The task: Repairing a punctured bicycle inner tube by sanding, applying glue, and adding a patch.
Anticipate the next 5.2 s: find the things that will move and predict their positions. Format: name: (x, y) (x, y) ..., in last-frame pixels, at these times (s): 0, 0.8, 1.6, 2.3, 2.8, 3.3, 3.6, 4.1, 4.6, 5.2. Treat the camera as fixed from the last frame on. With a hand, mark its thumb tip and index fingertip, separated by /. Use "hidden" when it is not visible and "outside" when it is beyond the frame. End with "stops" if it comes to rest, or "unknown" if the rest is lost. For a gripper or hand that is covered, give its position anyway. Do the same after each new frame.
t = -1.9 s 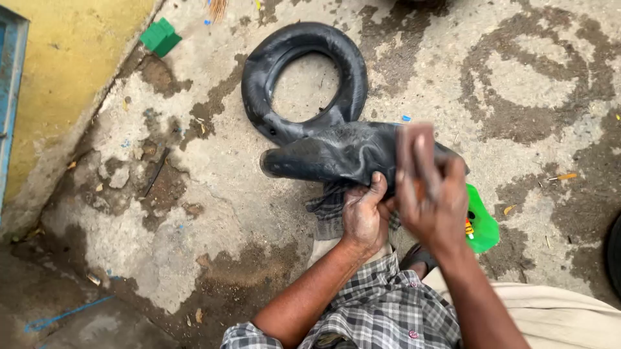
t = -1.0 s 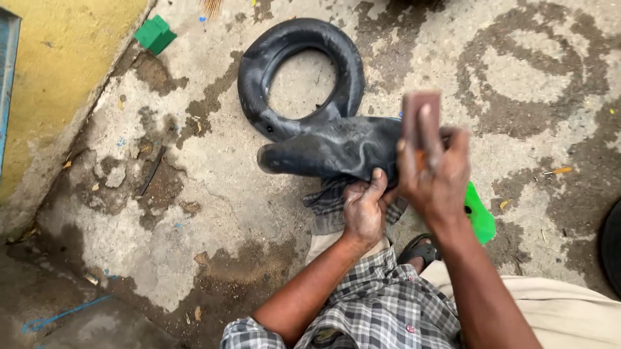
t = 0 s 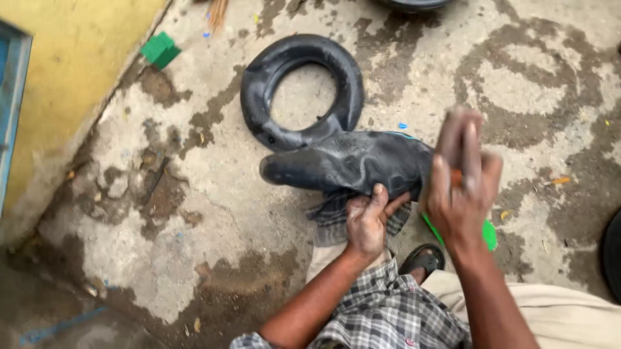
deflated black inner tube with blue stripe: (361, 163) (369, 159) (367, 160) (379, 149) (383, 153) (378, 158) (378, 154) (370, 158) (364, 157) (377, 161)
reddish-brown sanding block: (455, 148) (442, 142) (434, 183) (452, 161) (428, 205) (430, 189) (433, 194) (423, 197) (420, 162) (466, 172)
left hand: (380, 168)/(399, 180) (383, 187)/(386, 210) (363, 171)/(382, 170) (385, 166)/(396, 157) (401, 177)/(408, 181) (402, 180)/(408, 173) (402, 179)/(409, 194) (401, 180)/(407, 176) (390, 179)/(401, 182) (385, 174)/(399, 166)
right hand: (436, 159)/(457, 123) (425, 154)/(452, 119) (429, 191)/(444, 162) (437, 172)/(445, 142) (412, 219)/(434, 187) (413, 201)/(436, 166) (426, 205)/(447, 168) (413, 210)/(431, 179) (412, 174)/(429, 139) (444, 187)/(465, 155)

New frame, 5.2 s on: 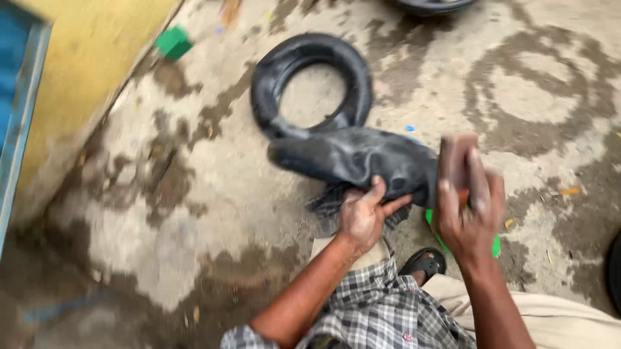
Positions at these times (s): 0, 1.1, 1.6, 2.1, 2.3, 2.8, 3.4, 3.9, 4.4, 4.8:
reddish-brown sanding block: (456, 173) (415, 141) (436, 188) (415, 194) (456, 186) (422, 223) (427, 150) (442, 162) (424, 210) (427, 211)
left hand: (377, 175)/(392, 168) (384, 174)/(399, 171) (387, 211)/(386, 198) (391, 210)/(391, 215) (393, 207)/(394, 200) (400, 206)/(396, 216) (397, 204)/(396, 211) (395, 202)/(397, 196) (400, 203)/(396, 212) (401, 205)/(398, 215)
right hand: (435, 188)/(454, 156) (409, 172)/(414, 141) (433, 205)/(449, 172) (405, 209)/(419, 176) (449, 200)/(470, 168) (411, 239)/(430, 210) (415, 169)/(435, 136) (425, 172)/(444, 139) (414, 224)/(430, 196) (423, 214)/(424, 196)

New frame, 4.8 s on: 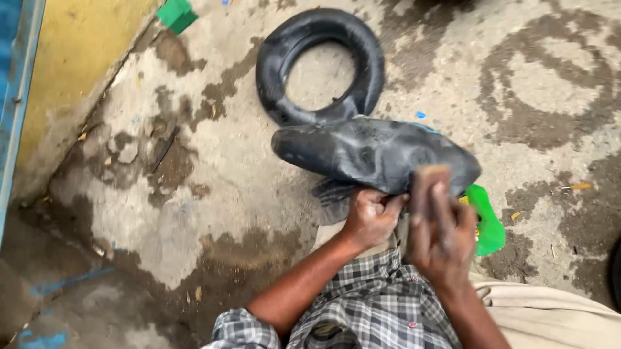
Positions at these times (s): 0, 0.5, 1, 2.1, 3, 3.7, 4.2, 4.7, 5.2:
deflated black inner tube with blue stripe: (376, 155) (377, 155) (375, 154) (377, 151) (373, 145) (380, 145) (385, 142) (378, 148) (373, 154)
reddish-brown sanding block: (429, 202) (422, 206) (432, 184) (419, 202) (419, 180) (462, 160) (425, 167) (449, 130) (457, 159)
left hand: (403, 196)/(399, 206) (402, 197)/(402, 207) (381, 180)/(388, 178) (389, 182)/(394, 196) (392, 175)/(393, 198) (393, 165)/(397, 164) (389, 163)/(396, 163) (400, 170)/(408, 176) (396, 168)/(404, 168)
right hand: (425, 205)/(427, 187) (410, 218)/(430, 190) (427, 195)/(447, 167) (406, 206)/(429, 174) (402, 197)/(422, 164) (453, 170)/(478, 143) (408, 183)/(434, 147) (432, 149)/(455, 116) (434, 169)/(463, 137)

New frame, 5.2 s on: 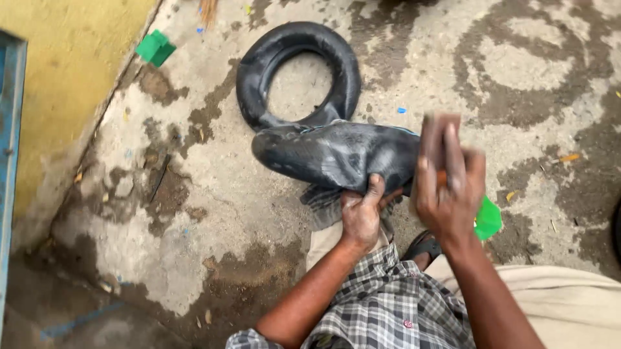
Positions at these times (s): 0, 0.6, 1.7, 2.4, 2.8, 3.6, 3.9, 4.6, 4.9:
reddish-brown sanding block: (437, 152) (403, 179) (412, 165) (386, 199) (393, 182) (407, 173) (385, 138) (389, 145) (400, 185)
left hand: (379, 167)/(386, 167) (377, 168)/(390, 177) (329, 167)/(348, 165) (367, 201)/(367, 191) (366, 201)/(366, 197) (374, 199)/(372, 200) (367, 198)/(370, 198) (380, 204)/(382, 206) (382, 205)/(382, 213)
right hand: (416, 164)/(439, 130) (392, 190)/(405, 158) (409, 177)/(423, 146) (386, 212)/(393, 178) (388, 203)/(389, 174) (400, 196)/(403, 162) (388, 164)/(395, 131) (382, 168)/(392, 133) (388, 196)/(393, 163)

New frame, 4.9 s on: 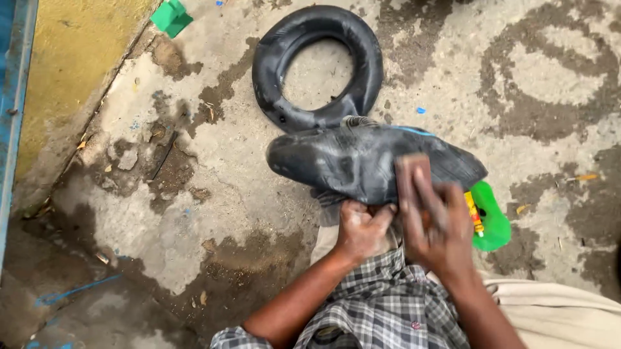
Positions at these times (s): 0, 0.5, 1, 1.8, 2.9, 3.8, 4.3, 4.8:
deflated black inner tube with blue stripe: (375, 163) (362, 166) (365, 173) (367, 163) (361, 166) (371, 161) (359, 161) (360, 165)
reddish-brown sanding block: (415, 191) (393, 154) (420, 163) (411, 210) (428, 170) (413, 217) (406, 168) (421, 157)
right hand: (402, 201)/(410, 168) (391, 172)/(397, 140) (413, 188)/(420, 158) (402, 227)/(417, 193) (408, 182)/(424, 148) (402, 217)/(403, 196) (398, 179)/(399, 147) (407, 164)/(421, 134)

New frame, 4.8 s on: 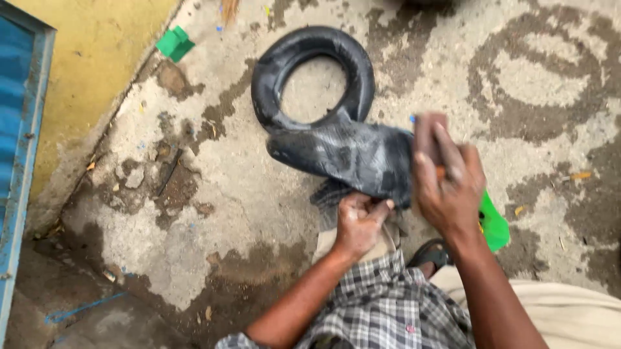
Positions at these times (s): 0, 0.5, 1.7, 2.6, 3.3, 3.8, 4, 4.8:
deflated black inner tube with blue stripe: (369, 159) (381, 149) (380, 150) (371, 153) (374, 151) (369, 148) (384, 152) (381, 149)
reddish-brown sanding block: (431, 151) (429, 185) (436, 172) (404, 147) (419, 164) (400, 133) (432, 181) (440, 148)
left hand: (390, 202)/(391, 203) (399, 195)/(400, 192) (397, 195)/(393, 184) (400, 205)/(404, 202) (399, 199)/(397, 201) (404, 200)/(403, 200) (405, 200)/(405, 199) (407, 206)/(406, 207)
right hand: (416, 158)/(432, 128) (426, 192)/(440, 163) (433, 180)/(438, 154) (408, 166)/(414, 134) (418, 184)/(425, 154) (400, 161)/(403, 133) (442, 184)/(450, 159) (426, 160)/(447, 125)

